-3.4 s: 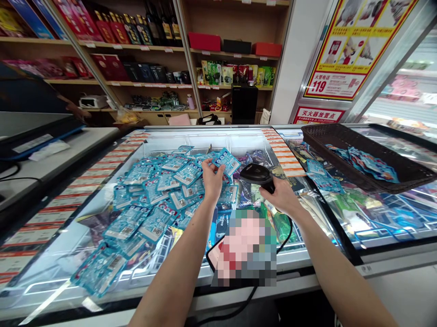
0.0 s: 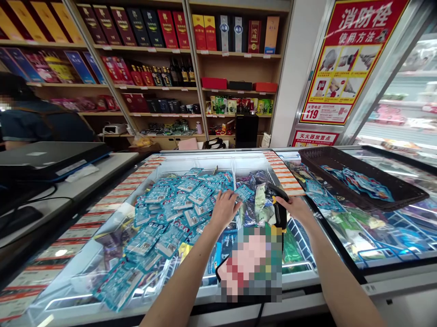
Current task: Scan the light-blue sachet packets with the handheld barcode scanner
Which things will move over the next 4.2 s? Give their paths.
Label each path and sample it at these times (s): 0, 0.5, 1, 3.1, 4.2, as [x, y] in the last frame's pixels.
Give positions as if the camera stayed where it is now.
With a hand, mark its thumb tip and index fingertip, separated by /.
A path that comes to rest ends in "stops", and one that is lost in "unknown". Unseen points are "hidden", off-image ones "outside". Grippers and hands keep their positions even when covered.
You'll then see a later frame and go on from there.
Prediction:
small bunch of light-blue sachets: [321, 195] [321, 195] [321, 195] [317, 186] [221, 200]
left hand: [241, 203]/[240, 196] [229, 196]/[216, 177] [227, 195]/[209, 174] [222, 219]/[227, 207] [217, 217]/[216, 201]

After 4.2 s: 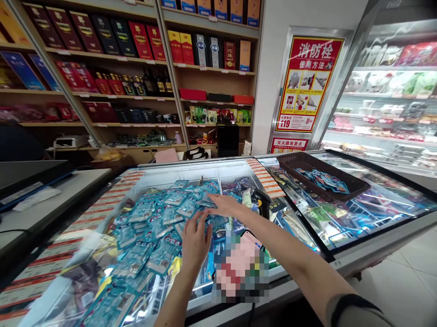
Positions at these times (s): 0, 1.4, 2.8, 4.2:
black handheld barcode scanner: [263, 202] [263, 202] [265, 207] [272, 198]
large pile of light-blue sachets: [157, 232] [169, 225] stops
left hand: [211, 226]/[209, 210] [168, 269]/[148, 250] [229, 257]/[225, 233] [222, 226]/[226, 217]
right hand: [205, 211]/[206, 194] [212, 227]/[217, 202] [268, 210]/[274, 209] [268, 203]/[275, 200]

